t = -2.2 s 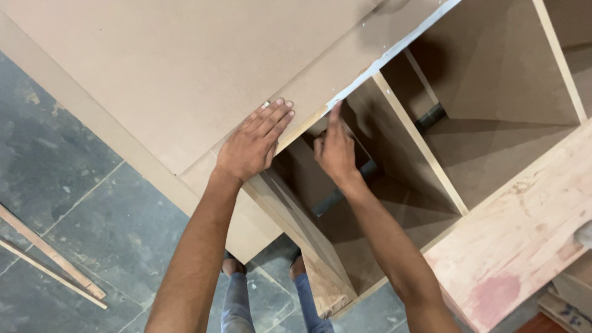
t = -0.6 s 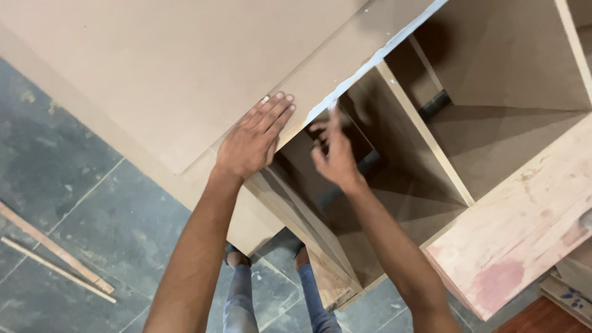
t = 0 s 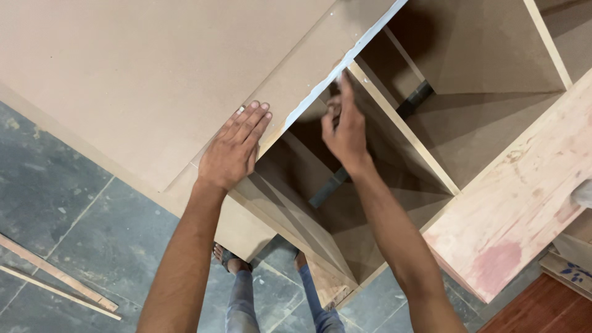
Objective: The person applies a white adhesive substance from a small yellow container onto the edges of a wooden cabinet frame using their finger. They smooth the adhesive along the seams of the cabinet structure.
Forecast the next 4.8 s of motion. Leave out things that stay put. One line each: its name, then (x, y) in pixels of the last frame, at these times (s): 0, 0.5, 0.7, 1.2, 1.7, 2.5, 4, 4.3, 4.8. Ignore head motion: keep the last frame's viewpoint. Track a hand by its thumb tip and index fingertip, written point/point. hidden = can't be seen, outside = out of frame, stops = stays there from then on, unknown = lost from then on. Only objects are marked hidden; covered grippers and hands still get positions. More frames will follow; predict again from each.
left hand: (255, 141)/(269, 113) (255, 141)/(268, 115) (256, 143)/(270, 117) (256, 144)/(269, 116) (255, 144)/(270, 116) (256, 143)/(271, 116) (264, 141)/(273, 117) (265, 134)/(280, 108) (260, 161)/(276, 140)
right hand: (331, 113)/(347, 73) (319, 127)/(332, 84) (338, 100)/(360, 53) (305, 146)/(323, 101) (349, 91)/(368, 37) (369, 111)/(387, 62) outside (349, 113)/(349, 86) (304, 148)/(323, 109)

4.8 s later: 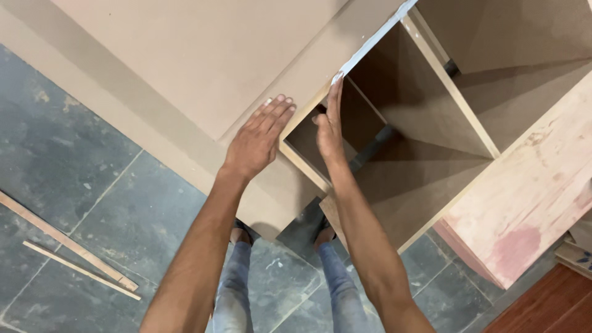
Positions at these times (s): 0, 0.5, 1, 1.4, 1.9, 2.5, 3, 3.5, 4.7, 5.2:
left hand: (275, 129)/(291, 105) (269, 103)/(285, 84) (271, 107)/(285, 88) (270, 108)/(284, 88) (270, 106)/(285, 88) (271, 108)/(287, 89) (272, 106)/(287, 87) (266, 111)/(287, 92) (286, 101)/(287, 68) (300, 84)/(301, 46)
right hand: (321, 117)/(341, 75) (311, 131)/(320, 89) (334, 107)/(350, 58) (305, 141)/(309, 98) (329, 113)/(346, 67) (319, 136)/(322, 91) (316, 145)/(312, 107) (364, 129)/(380, 88) outside (434, 14)/outside

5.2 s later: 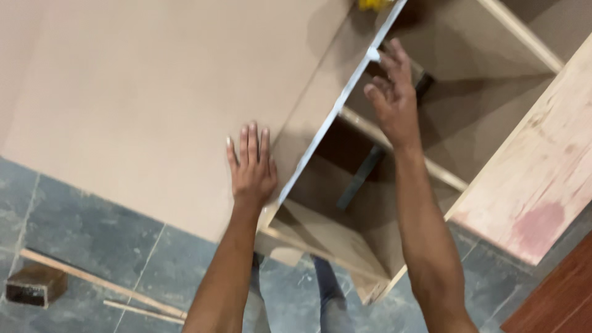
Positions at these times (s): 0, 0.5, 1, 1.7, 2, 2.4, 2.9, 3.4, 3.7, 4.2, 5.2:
left hand: (271, 158)/(264, 129) (273, 161)/(281, 137) (273, 171)/(281, 148) (275, 170)/(283, 147) (272, 173)/(282, 150) (272, 166)/(281, 141) (273, 165)/(284, 140) (271, 169)/(280, 145) stops
right hand: (368, 89)/(378, 52) (307, 217)/(307, 186) (301, 196)/(306, 160) (278, 208)/(294, 179) (304, 196)/(316, 164) (292, 202)/(297, 167) (290, 232)/(286, 196) (293, 194)/(307, 164) (297, 193)/(312, 163) (274, 218)/(289, 186) (291, 181)/(313, 147)

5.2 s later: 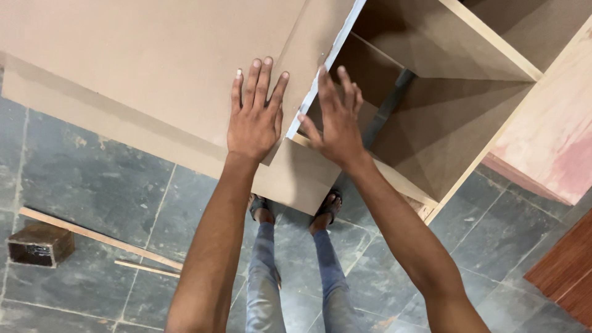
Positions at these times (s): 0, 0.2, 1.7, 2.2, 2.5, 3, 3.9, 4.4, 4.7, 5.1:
small yellow adhesive container: hidden hidden outside outside outside outside outside outside outside (474, 285)
left hand: (278, 106)/(285, 71) (276, 104)/(283, 70) (412, 185)/(417, 193) (585, 315)/(575, 311) outside outside outside outside outside (321, 98)/(302, 104)
right hand: (302, 119)/(326, 72) (323, 111)/(346, 67) (465, 197)/(473, 174) outside outside outside outside outside outside (408, 113)/(372, 46)

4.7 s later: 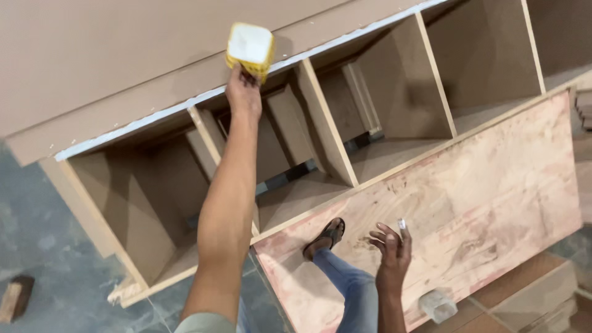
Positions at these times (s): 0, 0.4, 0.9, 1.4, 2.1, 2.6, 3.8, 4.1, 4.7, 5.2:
small yellow adhesive container: (250, 51) outside hidden hidden (39, 327) outside (38, 307) (32, 314) (25, 323) (25, 327)
left hand: (235, 62)/(243, 61) (202, 213)/(186, 206) outside (149, 332)/(142, 322) (116, 303)/(122, 284) (113, 278)/(120, 263) (116, 265)/(122, 256) (112, 266)/(118, 256) stops
right hand: (391, 234)/(400, 220) (247, 266)/(246, 208) outside/(189, 295) outside/(208, 280) (166, 178)/(132, 155) (176, 169)/(138, 149) (167, 158)/(132, 143) (167, 163)/(126, 150) (162, 168)/(124, 160) (176, 195)/(132, 193)

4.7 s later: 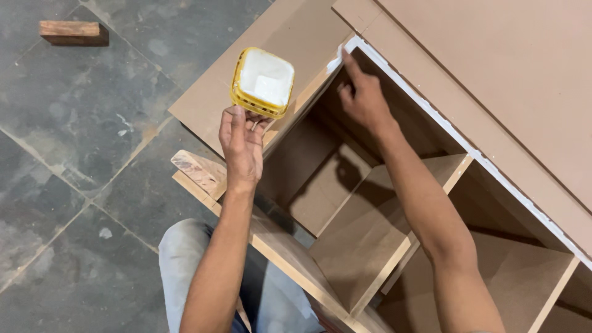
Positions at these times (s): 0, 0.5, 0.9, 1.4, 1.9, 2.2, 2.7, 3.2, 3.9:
small yellow adhesive container: (263, 82) (264, 81) (268, 88) (262, 86) (211, 123) (201, 120) (188, 121) (159, 119) (137, 112)
left hand: (236, 109)/(244, 107) (237, 107)/(248, 105) (241, 113)/(251, 109) (234, 115)/(244, 112) (207, 155)/(195, 144) (214, 160)/(195, 154) (194, 155)/(183, 145) (128, 159)/(150, 142) (110, 156)/(136, 137)
right hand: (345, 87)/(341, 45) (333, 120)/(324, 77) (322, 132)/(316, 87) (317, 132)/(310, 89) (287, 155)/(277, 115) (242, 185)/(237, 119) (253, 187)/(239, 137) (308, 111)/(323, 61) (303, 129)/(296, 89)

